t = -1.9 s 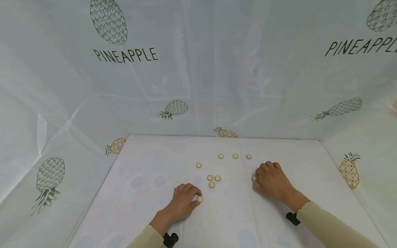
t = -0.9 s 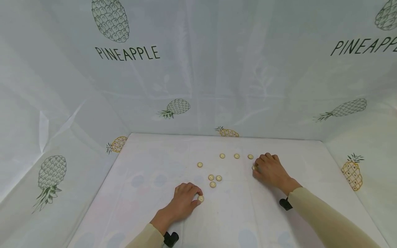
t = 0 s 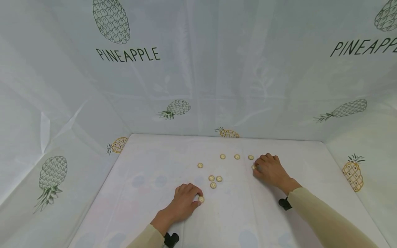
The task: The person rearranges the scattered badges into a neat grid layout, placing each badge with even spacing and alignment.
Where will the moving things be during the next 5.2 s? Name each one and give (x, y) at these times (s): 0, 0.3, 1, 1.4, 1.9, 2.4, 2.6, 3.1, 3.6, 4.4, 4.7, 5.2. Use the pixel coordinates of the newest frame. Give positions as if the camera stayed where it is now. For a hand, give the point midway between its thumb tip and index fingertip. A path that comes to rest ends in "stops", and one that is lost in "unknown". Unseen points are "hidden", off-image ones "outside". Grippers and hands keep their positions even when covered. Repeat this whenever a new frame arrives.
right hand: (259, 170) (259, 170) (258, 169) (243, 172) (221, 180) (220, 181) (219, 181) (222, 183) (222, 183) (222, 184) (224, 184) (227, 182)

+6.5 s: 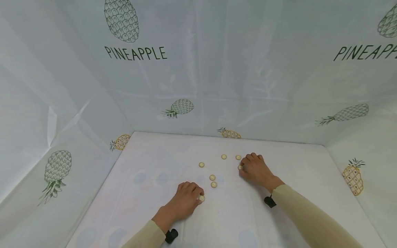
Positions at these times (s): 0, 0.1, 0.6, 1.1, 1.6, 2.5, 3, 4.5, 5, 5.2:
round gold badge: (214, 185) (214, 185) (214, 185) (214, 185) (214, 185) (214, 185) (214, 183) (217, 184) (218, 182) (220, 180)
right hand: (245, 170) (245, 170) (243, 170) (244, 170) (243, 170) (216, 185) (217, 187) (220, 187) (222, 183) (224, 181)

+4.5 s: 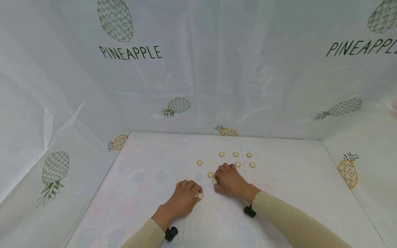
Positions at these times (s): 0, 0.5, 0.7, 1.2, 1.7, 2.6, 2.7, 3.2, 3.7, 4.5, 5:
round gold badge: (215, 181) (216, 179) (218, 177) (225, 168) (224, 163) (222, 164) (222, 164) (221, 164) hidden hidden hidden
right hand: (218, 184) (220, 180) (222, 178) (228, 170) (227, 165) (225, 166) (225, 166) (225, 166) (223, 166) (212, 176) (213, 177)

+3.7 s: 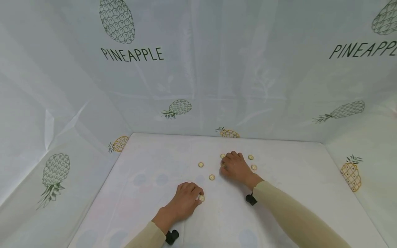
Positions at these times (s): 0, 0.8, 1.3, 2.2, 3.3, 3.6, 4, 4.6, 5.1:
round gold badge: (212, 177) (212, 177) (212, 178) (212, 178) (222, 176) (229, 176) (242, 176) (259, 179) (257, 180)
right hand: (224, 168) (213, 179) (214, 180) (214, 181) (226, 177) (233, 178) (247, 178) (264, 182) (262, 183)

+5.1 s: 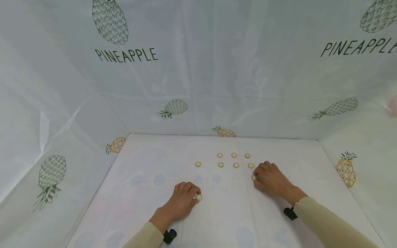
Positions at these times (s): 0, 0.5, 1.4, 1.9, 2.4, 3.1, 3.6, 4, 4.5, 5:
right hand: (259, 181) (258, 181) (257, 180) (255, 175) (224, 164) (198, 164) (199, 166) stops

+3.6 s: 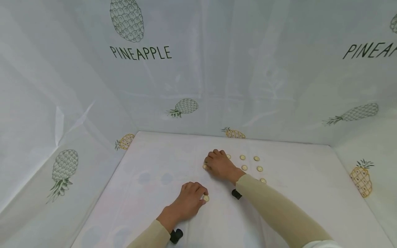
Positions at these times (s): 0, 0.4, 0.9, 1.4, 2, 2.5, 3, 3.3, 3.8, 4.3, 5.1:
round gold badge: (205, 167) (205, 168) (204, 168) (204, 168) (204, 167) (212, 170) (228, 173) (238, 175) (249, 180) stops
right hand: (207, 167) (207, 169) (206, 168) (206, 169) (209, 168) (217, 171) (231, 174) (242, 177) (253, 183) stops

